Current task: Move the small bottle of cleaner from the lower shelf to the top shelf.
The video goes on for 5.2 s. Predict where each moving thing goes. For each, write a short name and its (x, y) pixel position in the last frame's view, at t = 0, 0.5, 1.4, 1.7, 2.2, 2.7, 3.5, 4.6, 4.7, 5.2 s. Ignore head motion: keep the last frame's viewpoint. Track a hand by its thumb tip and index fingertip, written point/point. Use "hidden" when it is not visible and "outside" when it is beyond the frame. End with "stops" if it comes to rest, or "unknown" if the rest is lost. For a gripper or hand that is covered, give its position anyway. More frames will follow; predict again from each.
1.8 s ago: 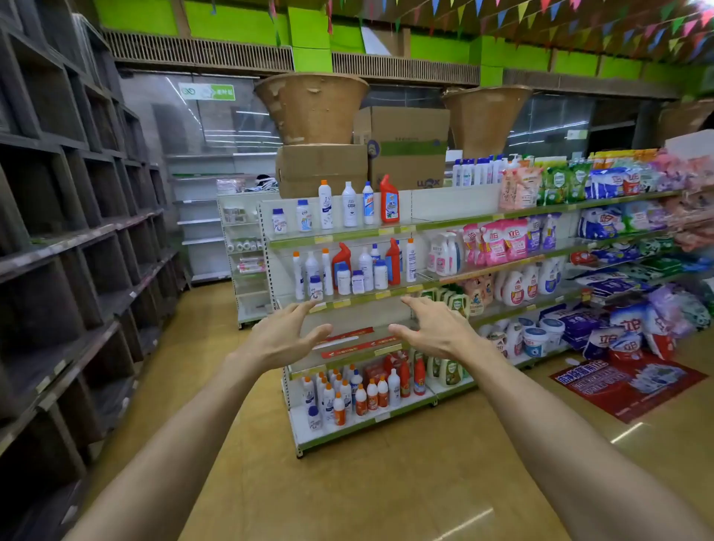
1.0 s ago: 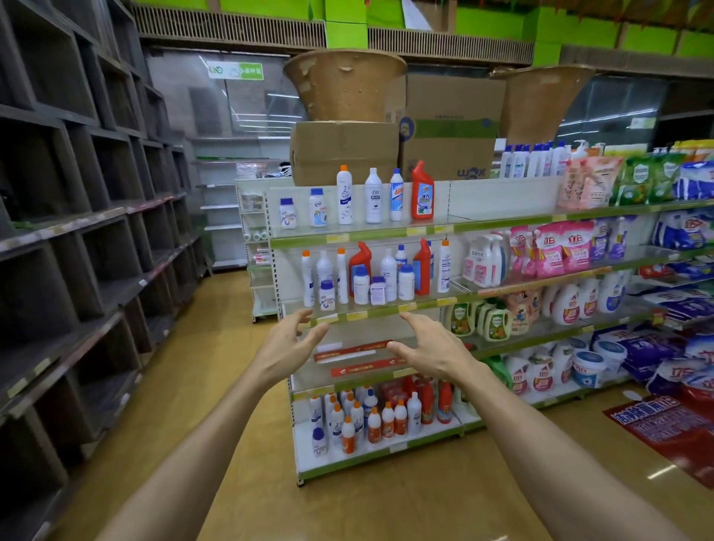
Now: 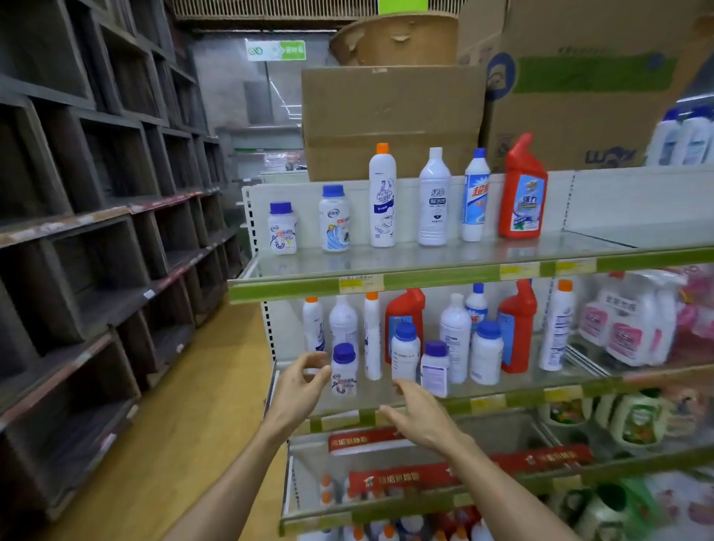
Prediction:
small white bottle with purple cap: (345, 371) (345, 372) (365, 352) (352, 275) (283, 246) (280, 237) (278, 231) stops
left hand: (331, 364)/(330, 355) (352, 358)/(336, 338) (352, 314)/(363, 312) (335, 228)/(350, 231) (268, 198)/(279, 195) (241, 232)/(249, 231) (307, 300)/(316, 311) (457, 389)/(431, 370) (457, 384)/(431, 370) (431, 368)/(430, 359)
right hand: (379, 406)/(393, 378) (360, 393)/(372, 367) (367, 357)/(365, 350) (357, 272)/(351, 279) (278, 249)/(283, 237) (268, 244)/(282, 229) (307, 214)/(314, 213) (432, 347)/(429, 338) (432, 350)/(429, 340) (431, 325)/(425, 323)

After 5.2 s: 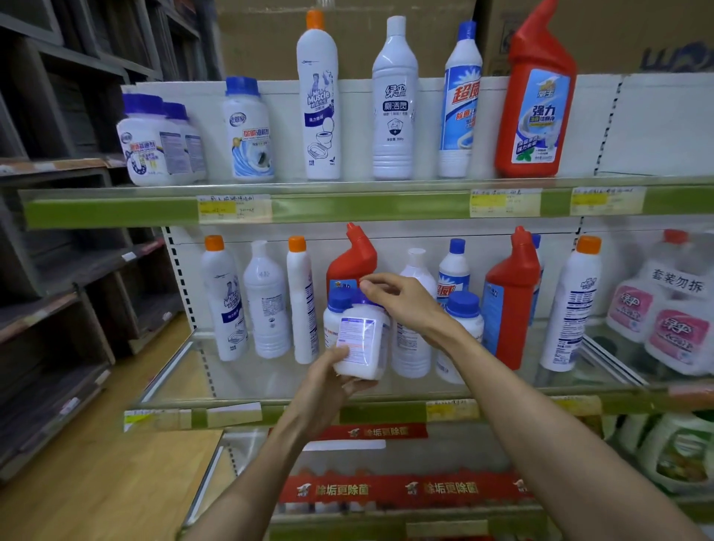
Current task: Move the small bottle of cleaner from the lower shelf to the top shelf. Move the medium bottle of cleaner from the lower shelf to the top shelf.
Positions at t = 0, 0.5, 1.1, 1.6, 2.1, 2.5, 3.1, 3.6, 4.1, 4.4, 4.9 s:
small white bottle with purple cap: (363, 336) (362, 336) (346, 327) (312, 87) (187, 82) (101, 131) (112, 140) stops
medium white bottle with blue cap: (336, 318) (336, 318) (336, 318) (336, 318) (336, 318) (336, 318) (336, 318) (336, 318) (336, 318) (342, 325) (331, 339)
left hand: (353, 350)/(363, 338) (350, 337)/(365, 338) (315, 322)/(374, 332) (259, 80)/(337, 88) (144, 41)/(189, 75) (90, 139)/(91, 121) (102, 140)/(78, 120) (187, 196)/(189, 214) (297, 252)/(303, 263) (336, 293)/(334, 282) (338, 306)/(338, 286)
right hand: (361, 285)/(357, 284) (349, 281)/(353, 283) (327, 268)/(319, 259) outside outside (39, 65)/(78, 67) (63, 43)/(88, 58) (120, 100)/(115, 98) (320, 325)/(324, 325) (321, 354)/(358, 324) (320, 380)/(342, 334)

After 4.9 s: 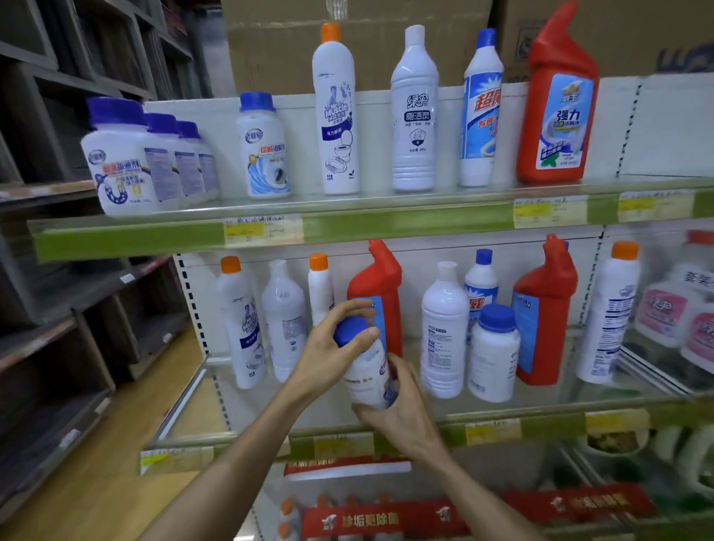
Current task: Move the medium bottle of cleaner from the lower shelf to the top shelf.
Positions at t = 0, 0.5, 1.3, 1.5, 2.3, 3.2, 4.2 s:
medium white bottle with blue cap: (365, 364) (334, 269) (271, 79) (282, 84) (255, 107) (246, 138) (249, 138)
tall white bottle with orange cap: (321, 289) (321, 289) (321, 289) (321, 289) (321, 289) (321, 289) (324, 323)
left hand: (372, 328)/(369, 306) (337, 181)/(330, 171) outside outside (149, 79)/(173, 86) (228, 235)/(241, 243) (337, 283)/(322, 250)
right hand: (354, 408)/(375, 357) (315, 322)/(362, 262) (243, 109)/(288, 100) (234, 110)/(316, 103) (221, 123)/(270, 121) (211, 150)/(253, 157) (334, 311)/(335, 320)

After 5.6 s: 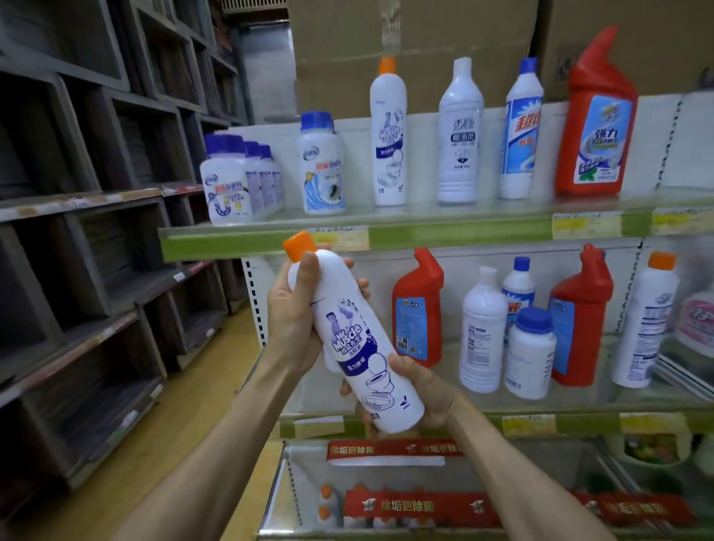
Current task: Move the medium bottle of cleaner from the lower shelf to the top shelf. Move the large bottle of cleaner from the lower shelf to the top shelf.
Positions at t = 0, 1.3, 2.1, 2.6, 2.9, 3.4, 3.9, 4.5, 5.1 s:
tall white bottle with orange cap: (354, 335) (373, 97) (391, 136) (389, 136) (390, 138) (389, 125) stops
large white bottle with white cap: (483, 331) (483, 331) (483, 331) (483, 331) (483, 331) (483, 331) (483, 331) (492, 333) (437, 327)
left hand: (321, 255)/(339, 261) outside (356, 123)/(365, 137) (368, 178)/(376, 189) (383, 199)/(391, 208) (409, 280)/(417, 287) (456, 276)/(459, 275) (488, 283)/(491, 284) (399, 286)/(408, 286)
right hand: (378, 359)/(338, 376) (373, 137)/(373, 119) (384, 153)/(396, 145) (383, 155)/(394, 143) (387, 155)/(399, 146) (400, 112)/(405, 117) (474, 248)/(471, 247) (486, 342)/(504, 313) (443, 369)/(460, 312)

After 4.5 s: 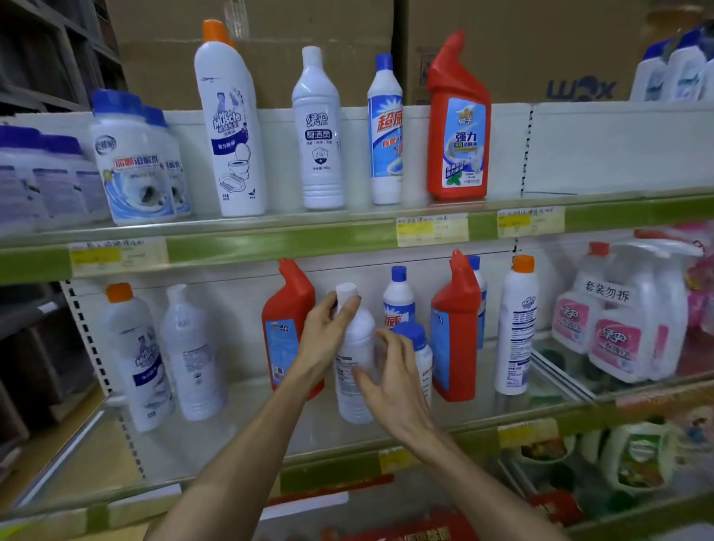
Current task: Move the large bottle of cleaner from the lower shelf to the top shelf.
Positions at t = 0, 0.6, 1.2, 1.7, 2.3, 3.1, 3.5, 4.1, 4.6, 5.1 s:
large white bottle with white cap: (354, 357) (275, 357) (165, 252) (135, 56) (198, 62) (304, 91) (317, 128) (316, 125) (315, 116) (315, 116)
left hand: (353, 298)/(358, 298) (226, 311)/(243, 310) (17, 54)/(85, 118) outside outside outside outside/(214, 39) (264, 141)/(281, 183) (361, 335)/(364, 341) (419, 329)/(406, 314)
right hand: (351, 367)/(373, 330) (290, 410)/(314, 335) (208, 313)/(221, 253) (153, 87)/(205, 24) (190, 116)/(224, 68) (267, 103)/(313, 100) (286, 144)/(329, 135) (287, 109)/(339, 116) (391, 148)/(391, 161) (439, 321)/(430, 322)

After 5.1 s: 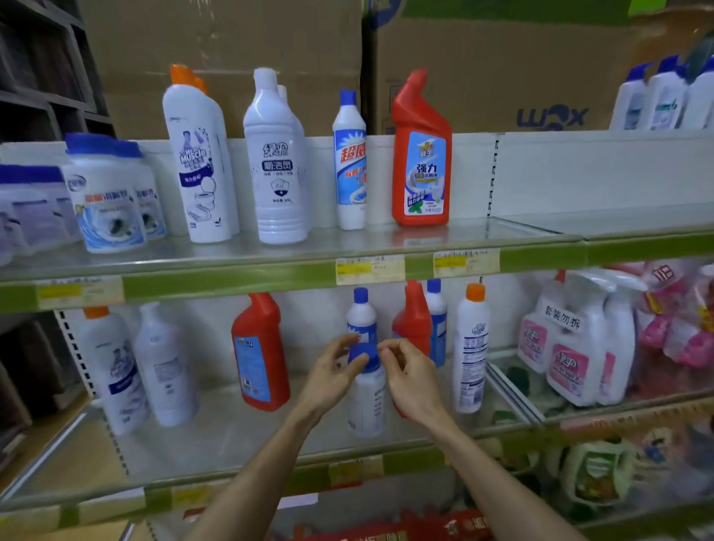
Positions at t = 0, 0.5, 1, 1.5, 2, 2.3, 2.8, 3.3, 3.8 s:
medium white bottle with blue cap: (367, 390) (354, 385) (344, 358) (306, 381) (242, 232) (216, 160) (94, 158) (17, 174) (36, 187)
left hand: (367, 355)/(360, 338) (345, 353)/(341, 339) (312, 314)/(315, 311) (254, 318)/(278, 310) (198, 125)/(206, 121) (162, 23)/(209, 50) (72, 9)/(108, 18) outside outside
right hand: (384, 349)/(376, 350) (356, 404)/(384, 366) (341, 391)/(347, 367) (322, 401)/(290, 395) (224, 255)/(260, 241) (231, 133)/(190, 179) (67, 172)/(127, 198) outside/(41, 198) (12, 222)/(77, 200)

